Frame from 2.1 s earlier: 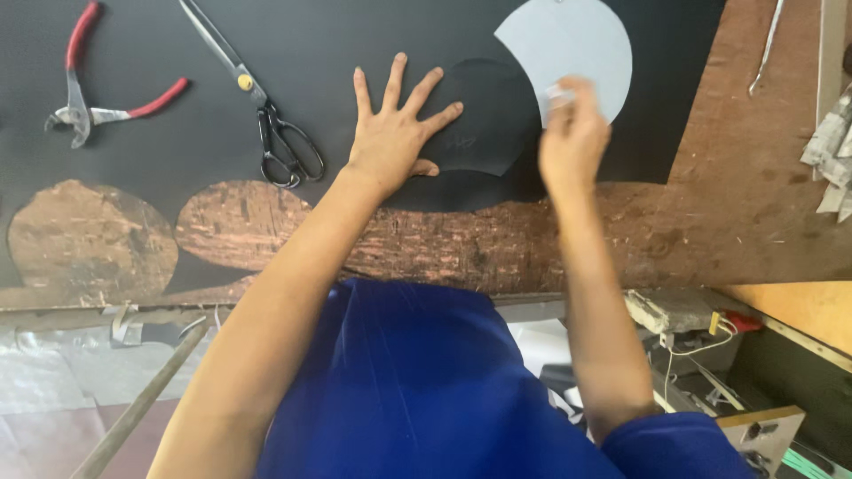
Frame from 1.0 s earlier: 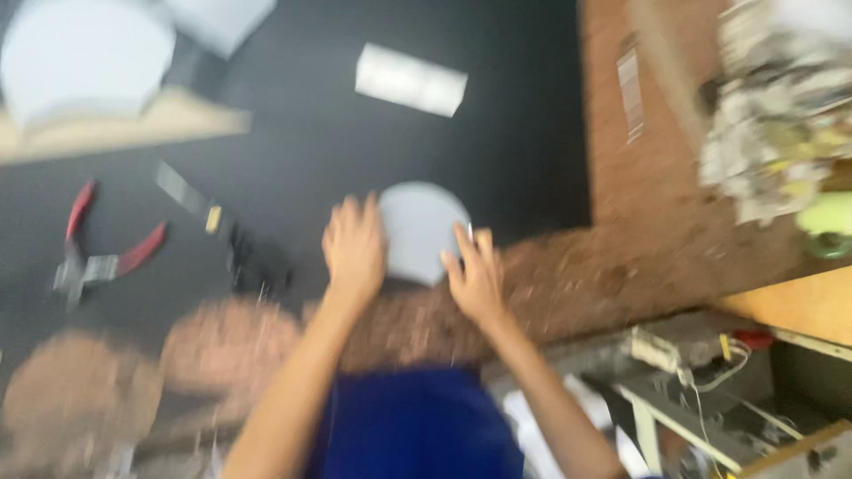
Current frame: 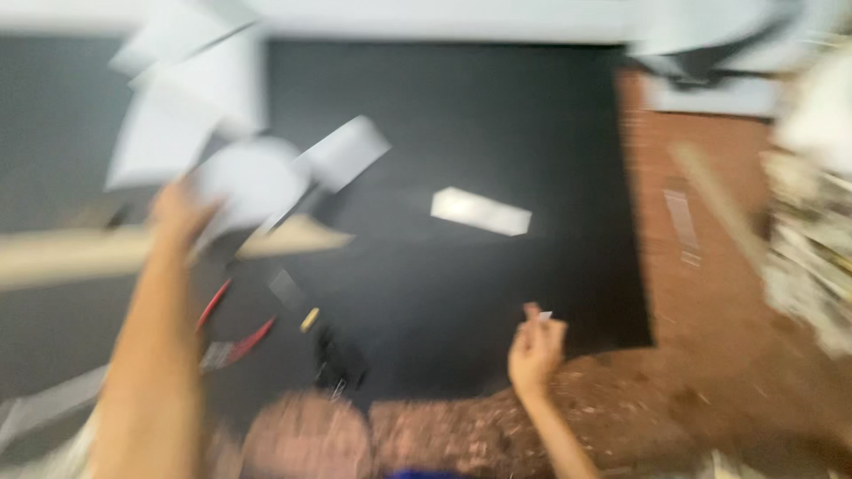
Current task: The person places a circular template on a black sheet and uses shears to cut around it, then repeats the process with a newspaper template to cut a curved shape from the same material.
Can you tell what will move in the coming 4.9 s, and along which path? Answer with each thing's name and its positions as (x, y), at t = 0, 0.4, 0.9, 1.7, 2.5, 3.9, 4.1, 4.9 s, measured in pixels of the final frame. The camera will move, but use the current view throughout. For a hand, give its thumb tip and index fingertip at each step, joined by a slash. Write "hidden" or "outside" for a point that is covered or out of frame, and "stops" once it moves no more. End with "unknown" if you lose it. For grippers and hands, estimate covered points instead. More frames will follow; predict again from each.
round white-backed cut piece: (246, 186) (236, 186) (440, 371) (743, 12) hidden hidden hidden hidden
round white-backed cut piece: (247, 189) (247, 189) (431, 375) (744, 20) hidden hidden hidden hidden
white chalk stick: (545, 315) (557, 311) (455, 290) hidden (419, 313) (264, 362) stops
left hand: (224, 190)/(192, 167) (232, 205)/(201, 194) (368, 361)/(405, 326) (400, 356)/(397, 328) outside outside outside outside
right hand: (526, 324)/(529, 304) (526, 322)/(532, 303) (434, 363)/(428, 304) (673, 89)/(663, 104) (425, 308)/(423, 293) (101, 430)/(84, 416) (104, 430)/(88, 413) (82, 461)/(80, 447)

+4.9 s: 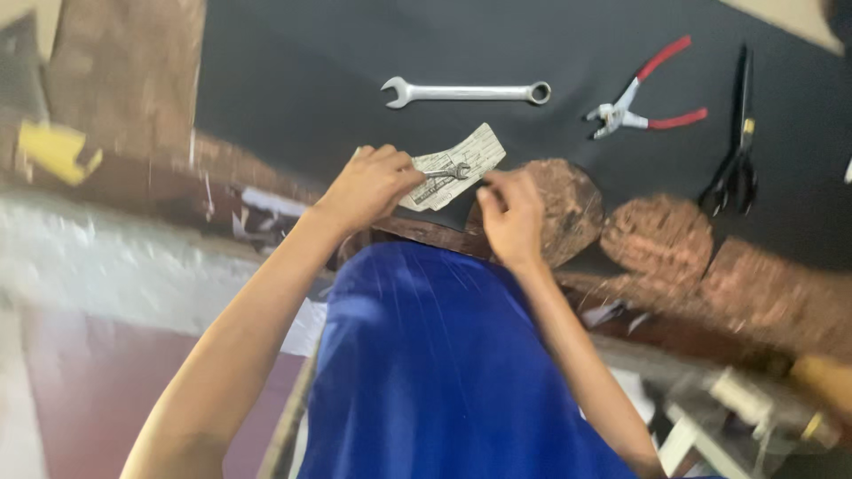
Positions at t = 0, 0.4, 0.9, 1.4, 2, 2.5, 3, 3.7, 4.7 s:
small steel wrench: (433, 173) (431, 164) (432, 166) (435, 165) (434, 168) (436, 171) (440, 172) (444, 179) (451, 184)
left hand: (412, 186)/(418, 182) (405, 188)/(428, 185) (402, 172)/(427, 165) (401, 175)/(421, 168) (398, 175)/(417, 172) (395, 174)/(414, 171) (395, 191)/(423, 203) (402, 194)/(426, 206) (416, 207)/(417, 200)
right hand: (484, 190)/(488, 175) (431, 210)/(452, 203) (415, 196)/(442, 201) (420, 193)/(450, 205) (414, 196)/(442, 208) (410, 200)/(444, 209) (423, 230)/(438, 226) (414, 245)/(434, 220) (437, 241)/(450, 230)

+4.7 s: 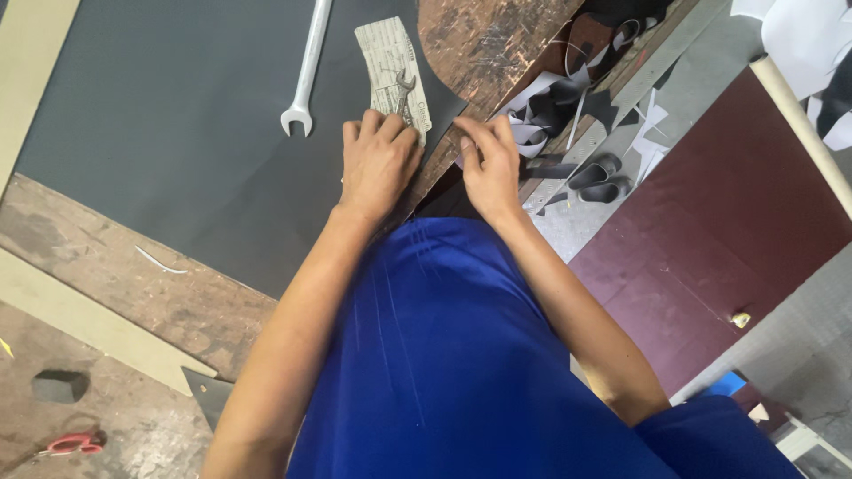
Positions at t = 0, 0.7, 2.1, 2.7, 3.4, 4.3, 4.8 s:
left hand: (419, 147)/(412, 143) (412, 144)/(417, 132) (417, 142)/(414, 136) (420, 132)/(413, 135) (415, 136)/(414, 138) (416, 142)/(425, 122) (415, 145)/(424, 120)
right hand: (465, 139)/(458, 119) (422, 141)/(446, 105) (431, 137)/(438, 113) (433, 138)/(439, 114) (427, 134)/(440, 100) (438, 143)/(440, 104) (430, 164)/(427, 130)

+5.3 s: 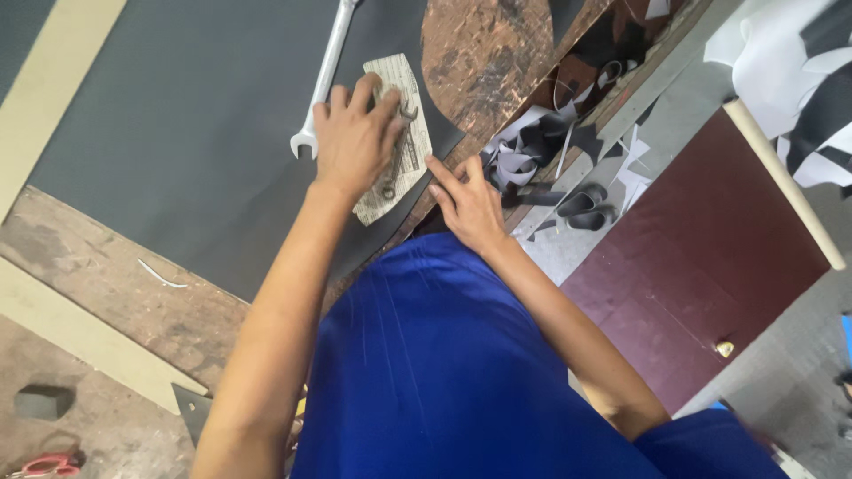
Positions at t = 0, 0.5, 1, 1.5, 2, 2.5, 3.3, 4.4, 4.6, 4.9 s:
curved newspaper template: (399, 144) (398, 140) (399, 127) (399, 112) (400, 155) (403, 145) (406, 156) stops
black-handled shears: hidden outside outside (467, 91) (430, 224) (406, 237) (394, 232) (394, 227) (400, 223) (408, 223)
left hand: (396, 126)/(395, 97) (373, 113)/(390, 82) (372, 100)/(397, 58) (406, 119)/(413, 85) (419, 158)/(418, 121) stops
right hand: (434, 190)/(428, 163) (508, 70)/(509, 51) outside unknown

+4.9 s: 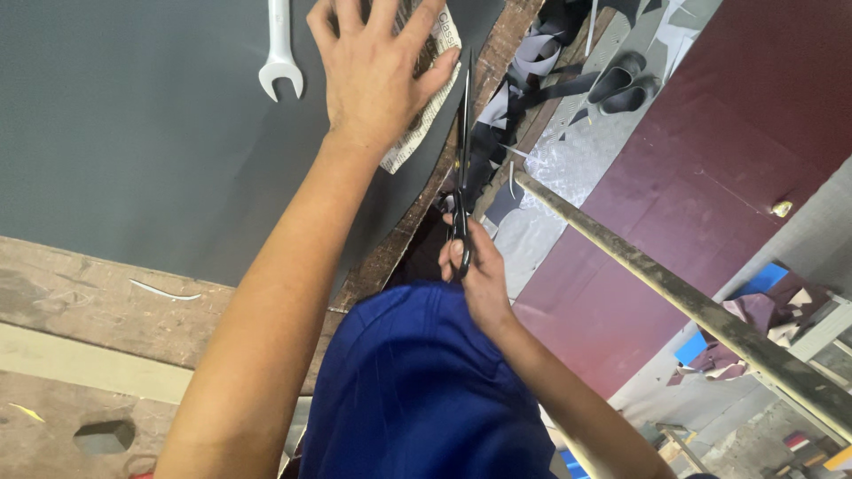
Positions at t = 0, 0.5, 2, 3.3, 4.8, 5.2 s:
curved newspaper template: (429, 64) (430, 60) (423, 18) outside (400, 49) (405, 57)
black-handled shears: (463, 166) (477, 146) (489, 71) (485, 2) outside outside
left hand: (445, 56)/outside (443, 53)/outside (449, 58)/outside (452, 59)/outside (437, 15)/outside (440, 8)/outside
right hand: (453, 239)/(446, 217) (477, 227)/(467, 206) (521, 158)/(505, 141) (530, 83)/(512, 71) outside outside

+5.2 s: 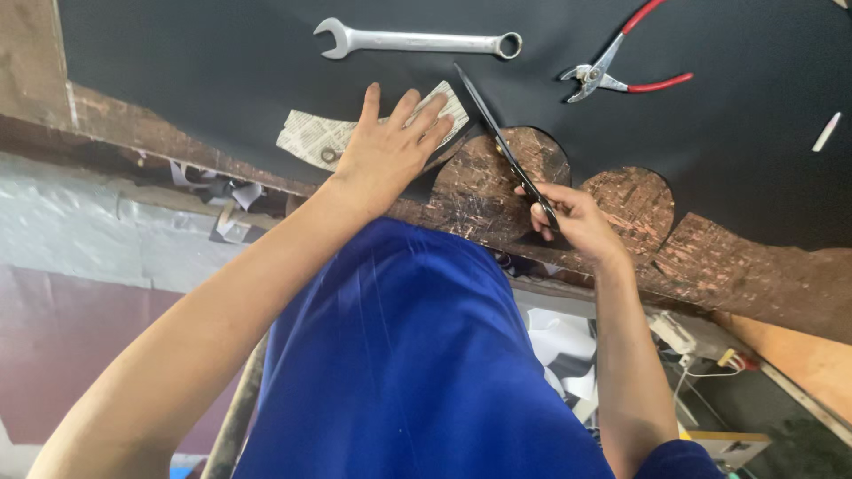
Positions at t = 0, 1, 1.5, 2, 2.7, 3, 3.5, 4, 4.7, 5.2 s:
curved newspaper template: (370, 138) (360, 143) (364, 155) (368, 145) (369, 147) (365, 147) (371, 151) (370, 149) (363, 149) (358, 145)
black-handled shears: (506, 149) (561, 98) (571, 15) outside outside (516, 17) (501, 50) (474, 87) (445, 116) (420, 131)
left hand: (406, 160)/(446, 113) (438, 158)/(440, 118) (455, 159)/(441, 116) (459, 160)/(443, 116) (460, 166)/(441, 118) (457, 167)/(440, 121) (398, 176)/(318, 156) (399, 171)/(314, 148) stops
right hand: (530, 209)/(518, 192) (638, 127)/(611, 107) outside outside outside outside (579, 37)/(552, 38) (542, 102)/(524, 92) (504, 153)/(495, 137) (472, 170)/(468, 154)

